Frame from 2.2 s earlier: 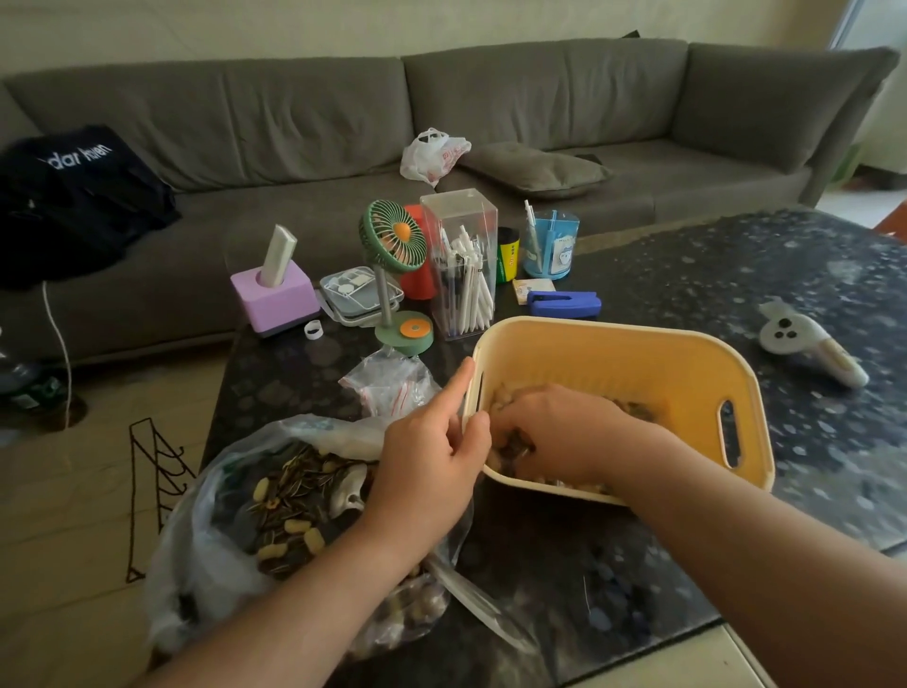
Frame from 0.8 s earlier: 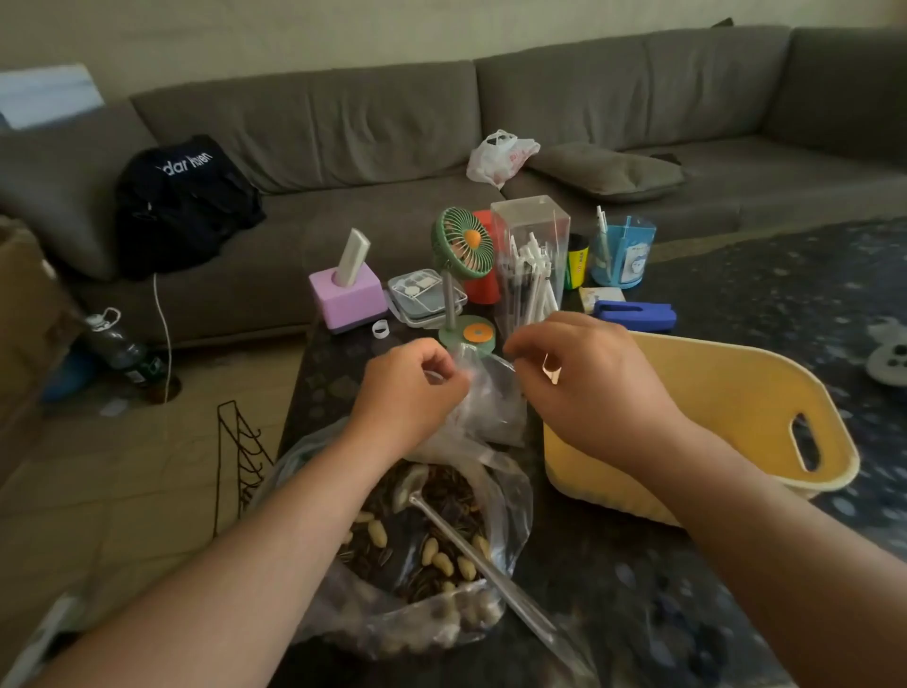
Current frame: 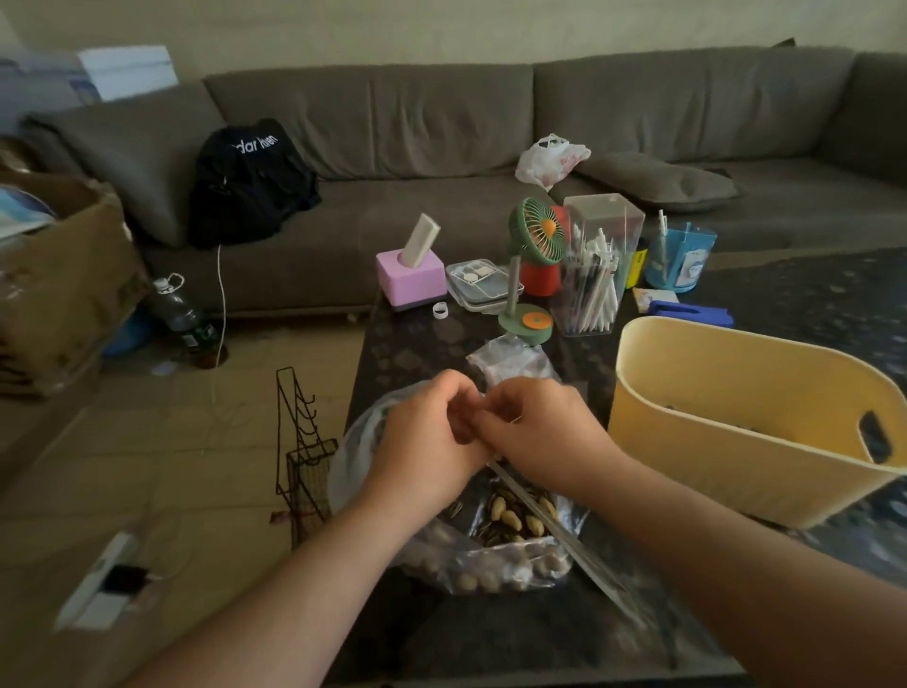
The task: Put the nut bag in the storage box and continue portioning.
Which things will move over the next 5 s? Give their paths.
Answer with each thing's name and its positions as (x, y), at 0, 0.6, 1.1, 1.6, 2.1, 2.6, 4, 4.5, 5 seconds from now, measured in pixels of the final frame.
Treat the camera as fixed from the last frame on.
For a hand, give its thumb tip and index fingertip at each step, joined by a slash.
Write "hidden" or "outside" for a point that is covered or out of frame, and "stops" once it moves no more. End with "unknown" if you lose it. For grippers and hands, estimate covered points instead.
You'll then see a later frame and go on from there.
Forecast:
small clear zip bag: (485, 451) (485, 443) (475, 432) (484, 429) (441, 435) (443, 444) (437, 429) (444, 432) (430, 421)
long metal spoon: (554, 528) (554, 528) (554, 528) (554, 528) (555, 528) (534, 490) (534, 444) (545, 388) (524, 407)
left hand: (492, 436)/(481, 415) (492, 432)/(489, 405) (520, 479)/(499, 361) (521, 461)/(498, 382) (456, 464)/(460, 414) (450, 466)/(451, 424) (468, 450)/(451, 420) (465, 455)/(461, 424) (454, 439)/(451, 412)
right hand: (472, 408)/(476, 416) (492, 405)/(471, 415) (495, 424)/(482, 417) (505, 414)/(501, 414) (568, 494)/(506, 499) (541, 486)/(496, 485) (519, 445)/(488, 411) (535, 395)/(557, 421) (511, 413)/(528, 430)

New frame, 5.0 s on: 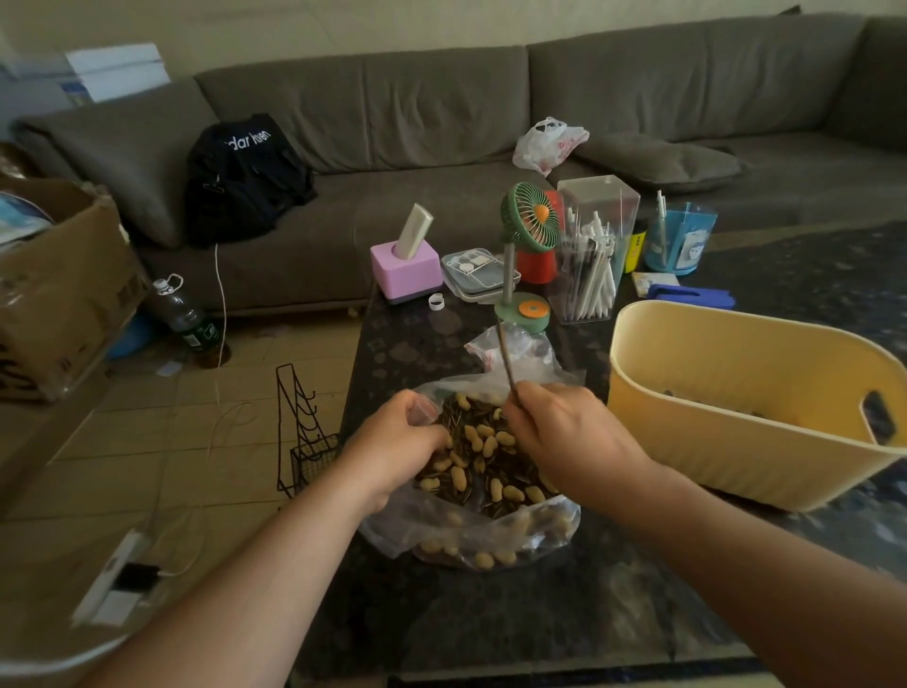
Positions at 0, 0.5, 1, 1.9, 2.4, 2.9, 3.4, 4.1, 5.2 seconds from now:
small clear zip bag: (424, 414) (441, 407) (443, 418) (468, 424) (473, 423) (469, 424) (466, 424) (443, 434) (442, 437)
long metal spoon: (516, 397) (547, 392) (567, 374) (550, 316) (525, 331) (522, 334) (523, 345) (536, 405) (564, 365)
left hand: (448, 432)/(445, 404) (461, 444)/(461, 398) (479, 449)/(472, 400) (508, 442)/(477, 389) (511, 441)/(480, 392) (506, 437)/(477, 394) (502, 440)/(476, 408) (488, 449)/(462, 423) (470, 476)/(462, 423)
right hand: (503, 403)/(521, 420) (525, 395)/(519, 409) (542, 371)/(539, 397) (522, 333)/(529, 348) (507, 339)/(520, 351) (503, 345)/(511, 352) (501, 353)/(508, 361) (518, 413)/(524, 431) (539, 365)/(534, 383)

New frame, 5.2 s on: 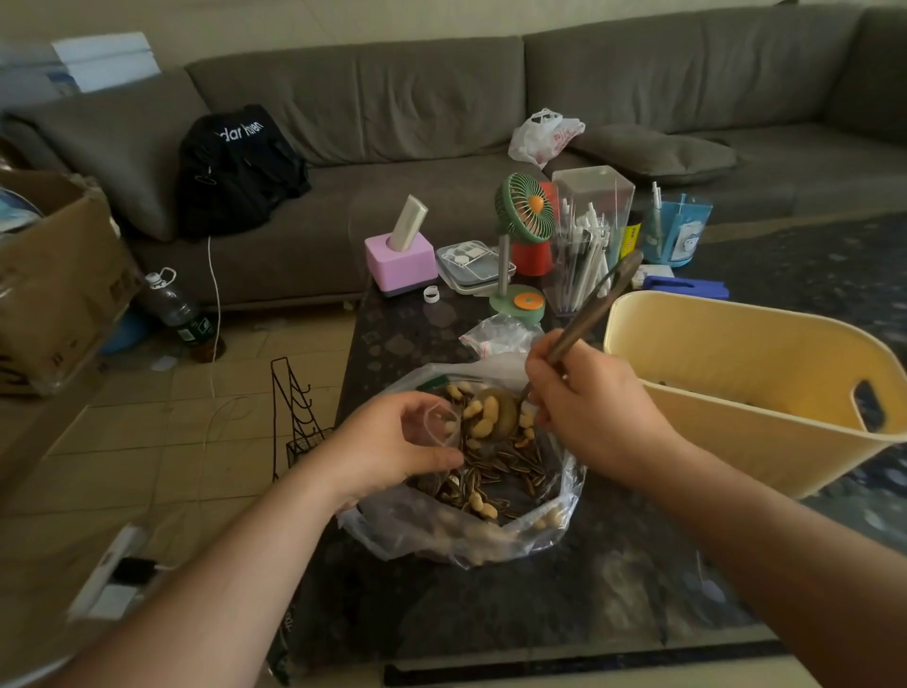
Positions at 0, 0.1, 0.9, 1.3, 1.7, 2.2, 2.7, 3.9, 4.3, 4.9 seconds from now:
small clear zip bag: (437, 428) (441, 426) (452, 412) (427, 403) (434, 407) (410, 399) (419, 406) (427, 410) (415, 408) (441, 415)
long metal spoon: (557, 353) (565, 332) (534, 348) (553, 361) (557, 364) (543, 354) (481, 417) (505, 389) (522, 397) (557, 498)
left hand: (464, 466)/(457, 414) (471, 458)/(461, 409) (479, 432)/(462, 402) (457, 421)/(437, 380) (462, 423)/(442, 382) (438, 406)/(421, 375) (449, 414)/(433, 388) (459, 425)/(451, 399) (439, 407)/(423, 371) (440, 394)/(455, 378)
right hand: (533, 355)/(528, 373) (538, 337)/(534, 355) (513, 347)/(507, 352) (528, 376)/(539, 400) (536, 390)/(546, 402) (522, 362)/(524, 376) (465, 429)/(467, 431) (481, 383)/(475, 372) (504, 379)/(486, 363) (542, 468)/(488, 446)

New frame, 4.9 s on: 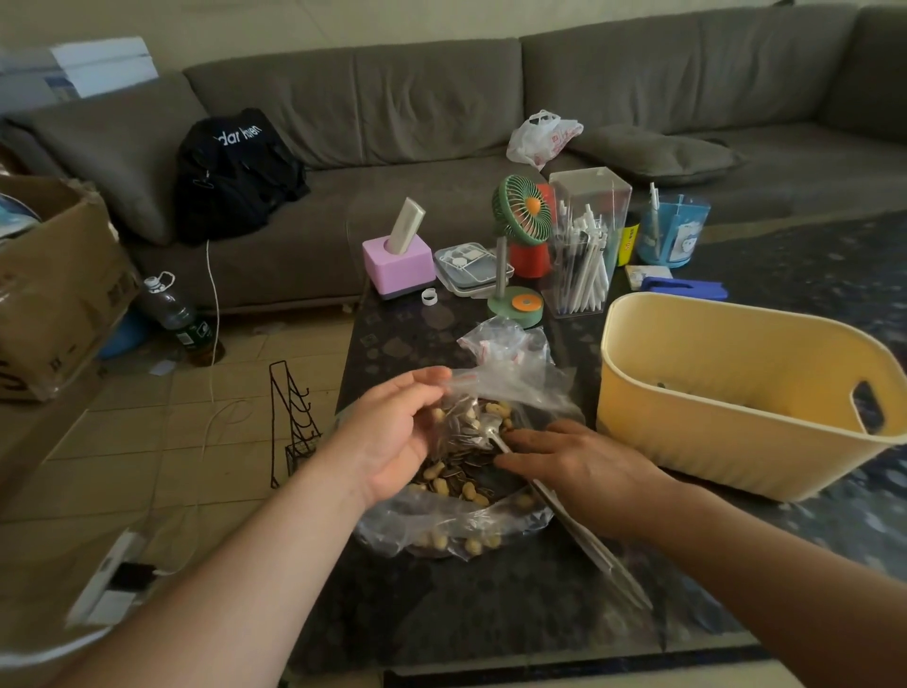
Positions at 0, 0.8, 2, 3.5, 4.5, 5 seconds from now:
small clear zip bag: (438, 418) (464, 390) (472, 409) (464, 377) (454, 382) (453, 390)
left hand: (437, 398)/(451, 381) (471, 403)/(474, 380) (463, 386)/(483, 378) (468, 421)/(466, 377) (471, 419)/(475, 393) (478, 421)/(487, 396)
right hand: (540, 471)/(485, 450) (474, 402)/(476, 406) (487, 376)/(475, 381) (474, 388)/(474, 388) (476, 408)/(463, 394) (471, 390)/(462, 386)

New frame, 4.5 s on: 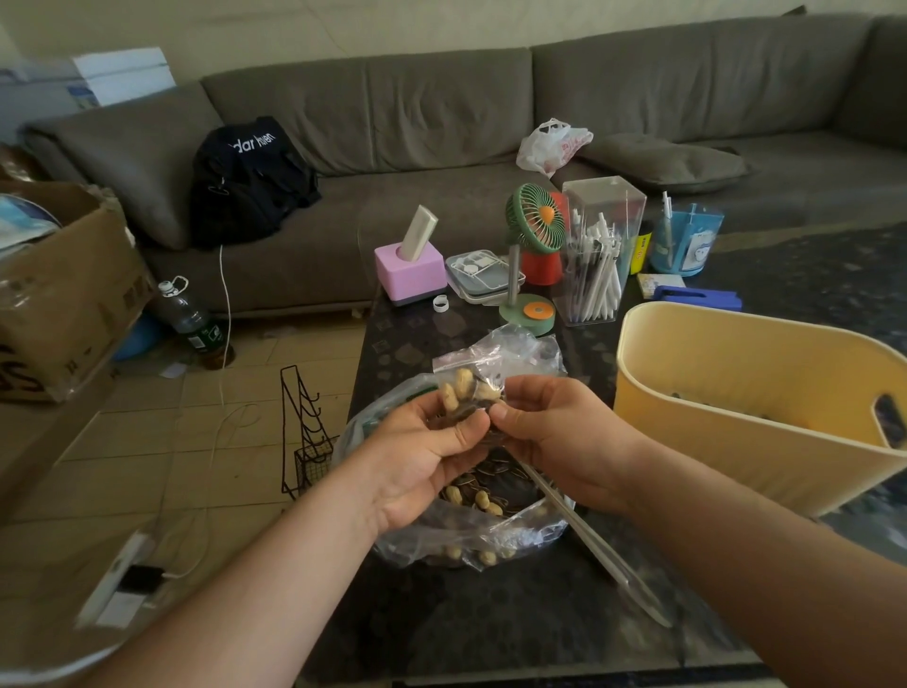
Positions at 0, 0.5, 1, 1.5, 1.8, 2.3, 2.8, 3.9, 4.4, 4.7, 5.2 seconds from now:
small clear zip bag: (469, 390) (469, 398) (484, 408) (478, 405) (474, 402) (479, 402) (476, 402) (482, 404) stops
left hand: (487, 427)/(490, 401) (495, 430)/(502, 404) (469, 381)/(476, 373) (454, 375)/(458, 372) (442, 366)/(455, 367) (448, 365)/(461, 368) (446, 365)/(460, 368) (459, 370)/(470, 365) (458, 371)/(464, 368) (459, 371)/(469, 369) (463, 373)/(475, 370)
right hand: (491, 416)/(478, 402) (487, 398)/(478, 394) (504, 371)/(490, 383) (505, 374)/(499, 381) (505, 369)/(497, 379) (508, 366)/(501, 379) (505, 368)/(498, 380) (500, 370)/(492, 382) (503, 367)/(499, 389) (492, 379)/(488, 389) (490, 380)/(487, 388)

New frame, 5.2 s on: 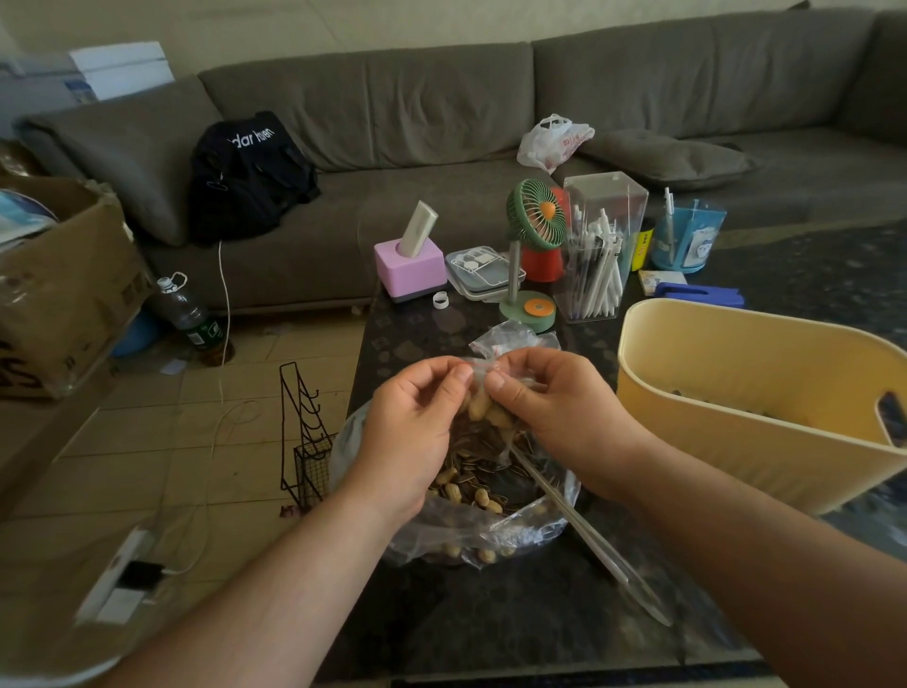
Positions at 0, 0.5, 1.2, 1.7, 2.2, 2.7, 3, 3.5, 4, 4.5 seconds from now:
small clear zip bag: (485, 409) (487, 415) (492, 425) (488, 419) (477, 416) (482, 427) (483, 429) (483, 420) (484, 422) (481, 430)
left hand: (463, 370)/(475, 367) (469, 376)/(479, 377) (473, 386)/(484, 383) (465, 381)/(477, 377) (460, 374)/(471, 374) (468, 380)/(484, 381) (476, 383)/(491, 388) (465, 376)/(482, 378) (471, 382)/(483, 385) (471, 374)/(491, 367)
right hand: (490, 377)/(487, 385) (492, 381)/(490, 388) (489, 386)/(488, 396) (489, 384)/(492, 392) (502, 389)/(498, 392) (487, 388)/(482, 393) (489, 392)/(488, 400) (492, 389)/(491, 401) (500, 399)/(492, 396) (485, 405)/(484, 398)

